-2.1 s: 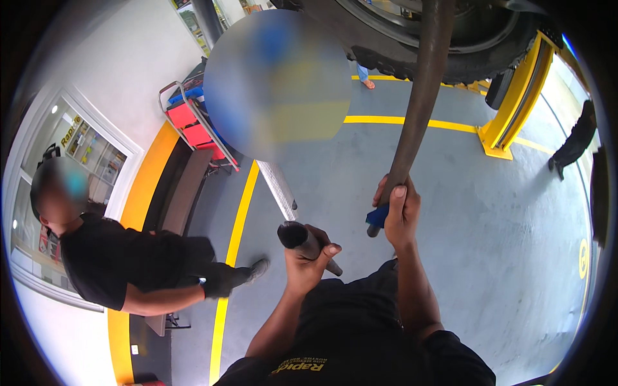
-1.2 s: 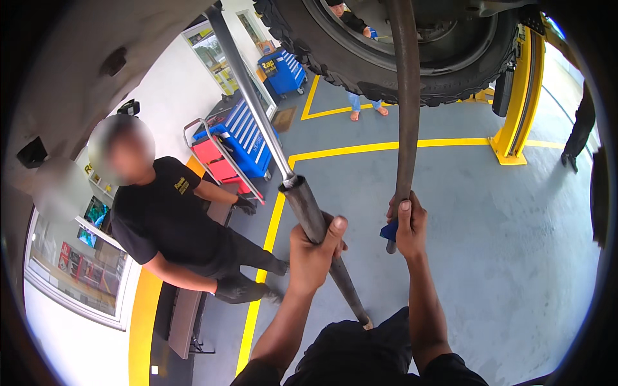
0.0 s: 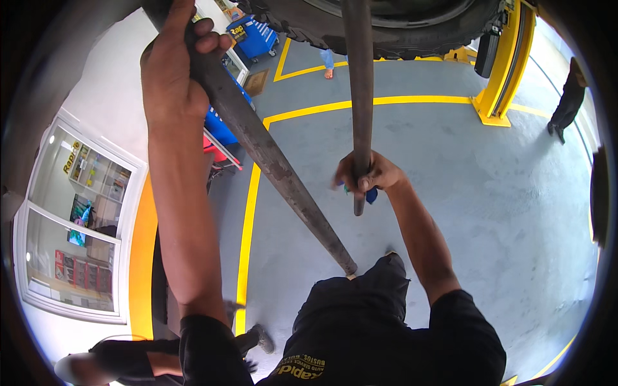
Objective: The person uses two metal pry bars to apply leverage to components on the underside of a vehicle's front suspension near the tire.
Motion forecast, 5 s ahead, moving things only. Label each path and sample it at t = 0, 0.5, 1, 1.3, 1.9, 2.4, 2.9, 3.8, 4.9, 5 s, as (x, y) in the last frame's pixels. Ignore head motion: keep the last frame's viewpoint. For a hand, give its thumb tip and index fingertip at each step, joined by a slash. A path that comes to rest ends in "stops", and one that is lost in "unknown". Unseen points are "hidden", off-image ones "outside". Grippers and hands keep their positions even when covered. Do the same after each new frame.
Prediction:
gray steel pipe over a socket breaker bar: (266, 154) (243, 131) (237, 113) (234, 118) (211, 137) (244, 131) (282, 115) (299, 104) (313, 83) (311, 76)
dark brown pipe over a socket breaker bar: (362, 101) (361, 41) (365, 38) (370, 38) (359, 50) (376, 69) (391, 82) (390, 93) stops
blue, green and black rag: (367, 193) (346, 201) (341, 199) (340, 199) (348, 194) (370, 190) (363, 190) stops
left hand: outside/(179, 13) outside/(199, 28) (167, 24)/(188, 25) (186, 56)/(178, 56) (318, 225)/(319, 220) (315, 218)/(318, 212) (317, 208)/(317, 203) (324, 188)/(322, 191) (330, 156)/(325, 155) (330, 149)/(324, 148)
right hand: (362, 191)/(332, 176) (381, 169)/(311, 201) (383, 168)/(314, 210) (383, 173)/(321, 202) (386, 175)/(345, 192) (383, 157)/(365, 180) (390, 144)/(374, 173) (391, 139)/(373, 168) stops

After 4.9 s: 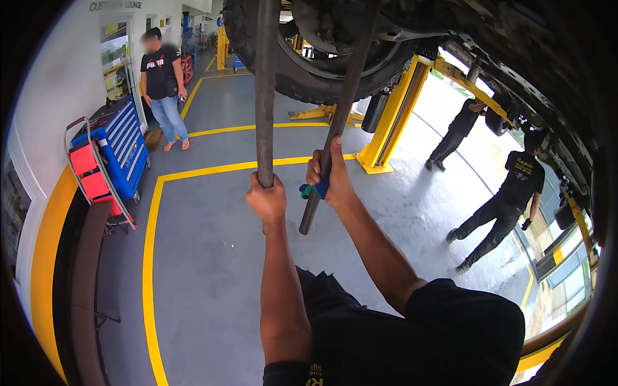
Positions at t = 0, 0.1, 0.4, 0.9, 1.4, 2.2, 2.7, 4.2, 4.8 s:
gray steel pipe over a socket breaker bar: (265, 106) (263, 101) (262, 93) (255, 84) (249, 79) (241, 86) (230, 71) (370, 146) (376, 127)
dark brown pipe over a socket breaker bar: (343, 108) (343, 108) (346, 107) (345, 100) (352, 96) (340, 92) (330, 79) (374, 123) (326, 104)
blue, green and black rag: (315, 190) (314, 190) (315, 188) (313, 186) (315, 186) (319, 177) (325, 157) (410, 200) (393, 189)
left hand: (269, 175)/(264, 174) (268, 169)/(262, 168) (264, 159)/(259, 160) (262, 157)/(257, 155) (271, 147)/(264, 152) (272, 108)/(258, 108) (254, 81)/(246, 91) (406, 181)/(396, 160) (392, 158)/(386, 149)
right hand: (343, 137)/(322, 170) (340, 137)/(323, 169) (342, 138)/(322, 166) (340, 143)/(318, 174) (336, 148)/(318, 176) (326, 146)/(310, 164) (322, 128)/(318, 142) (382, 192)/(392, 190) (363, 187)/(372, 172)

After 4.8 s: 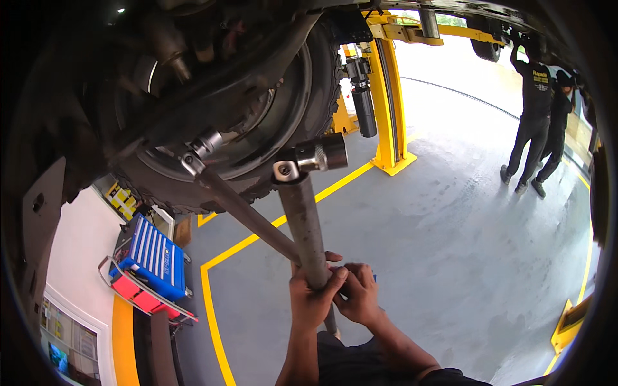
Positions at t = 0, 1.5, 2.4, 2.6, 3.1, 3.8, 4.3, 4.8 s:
gray steel pipe over a socket breaker bar: (307, 236) (457, 233) (442, 242) (443, 237) (455, 240) (446, 244) (448, 244) (439, 240)
dark brown pipe over a socket breaker bar: (253, 220) (266, 160) (271, 139) (293, 127) (271, 159) (278, 161) (275, 137) (286, 158)
left hand: (342, 271)/(332, 259) (287, 175)/(241, 152) (297, 156)/(249, 136) (319, 166)/(269, 139) (275, 144)/(248, 130) (241, 96)/(236, 79) (242, 79)/(244, 71) (243, 76)/(261, 84)
right hand: (335, 290)/(338, 274) (422, 254)/(426, 258) (420, 262)/(426, 268) (417, 261)/(423, 267) (430, 263)/(435, 272) (423, 267)/(429, 273) (427, 263)/(432, 271) (418, 262)/(424, 269)

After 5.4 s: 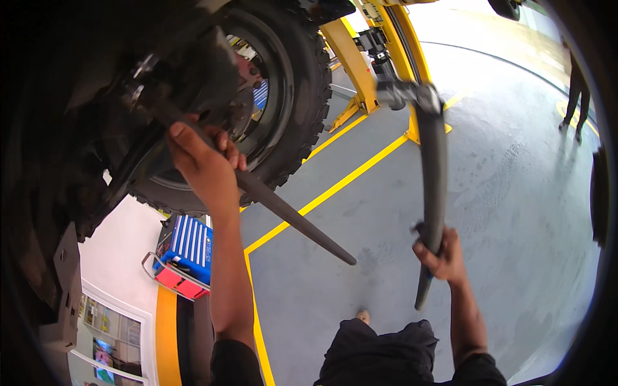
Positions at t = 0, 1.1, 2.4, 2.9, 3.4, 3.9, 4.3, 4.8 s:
gray steel pipe over a socket breaker bar: (434, 188) (304, 66) (292, 34) (305, 66) (299, 69) (286, 57) (305, 84) (300, 80)
dark brown pipe over a socket breaker bar: (246, 181) (248, 177) (250, 170) (245, 173) (243, 176) stops
blue, green and black rag: (419, 230) (366, 126) (338, 35) hidden hidden hidden hidden hidden
left hand: (174, 120)/(200, 115) (167, 130)/(187, 131) (175, 132)/(188, 138) stops
right hand: (416, 246)/(422, 236) (332, 117)/(314, 94) (318, 63)/(316, 40) (356, 115)/(343, 81) (335, 109)/(322, 90) (312, 86)/(296, 60) (361, 134)/(342, 108) (343, 121)/(325, 97)

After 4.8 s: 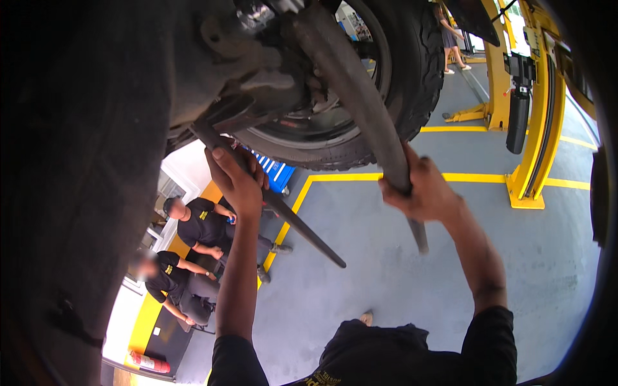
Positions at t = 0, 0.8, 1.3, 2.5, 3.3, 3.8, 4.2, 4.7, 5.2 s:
gray steel pipe over a socket breaker bar: (369, 116) (352, 156) (346, 177) (317, 149) (308, 146) (299, 153) (291, 159) (290, 199) (292, 192)
dark brown pipe over a socket breaker bar: (267, 195) (268, 195) (281, 204) (272, 193) (259, 182) (264, 181) (244, 196) (224, 165) (243, 180)
blue, green and black rag: hidden (367, 245) (359, 250) (363, 236) (356, 232) (360, 228) (353, 232) (440, 236) (401, 235)
left hand: (214, 147)/(235, 140) (237, 130)/(249, 141) (239, 148)/(260, 151) (193, 148)/(215, 132) (199, 153)/(209, 133) (305, 214)/(326, 182) (353, 271)/(378, 265) (349, 263)/(370, 260) (354, 263)/(371, 254)
right hand: (382, 186)/(386, 147) (336, 196)/(346, 186) (355, 185)/(348, 190) (350, 205)/(303, 203) (357, 207)/(314, 219) (361, 212)/(322, 221) (356, 213)/(313, 216) (473, 215)/(458, 203) (422, 228)/(425, 190)

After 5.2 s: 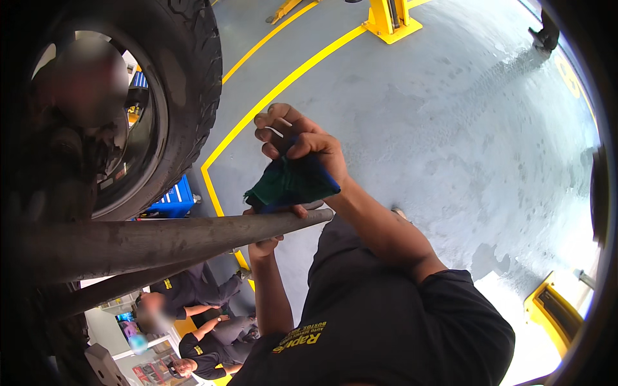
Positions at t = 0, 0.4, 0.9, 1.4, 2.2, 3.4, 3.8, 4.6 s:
gray steel pipe over a socket breaker bar: (169, 241) (185, 253) (178, 255) (188, 256) (157, 231) (191, 95) (229, 91) (263, 54)
dark brown pipe over a socket breaker bar: (130, 282) (95, 306) (98, 306) (121, 291) (154, 270) (148, 238) (136, 215) (142, 156)
blue, green and black rag: (290, 183) (303, 184) (298, 192) (312, 179) (303, 198) (313, 210) (318, 210) (327, 196)
left hand: (280, 238)/(288, 211) (282, 243)/(269, 205) (287, 232)/(267, 186) (285, 237)/(275, 212) (281, 234)/(278, 211) (265, 200)/(277, 203) (254, 190)/(270, 204) (251, 188)/(268, 188)
right hand: (305, 155)/(271, 114) (307, 175)/(305, 171) (298, 145)/(275, 167) (323, 140)/(309, 141) (302, 233)/(304, 201) (301, 220)/(306, 199) (305, 213)/(311, 202) (315, 210)/(314, 194)

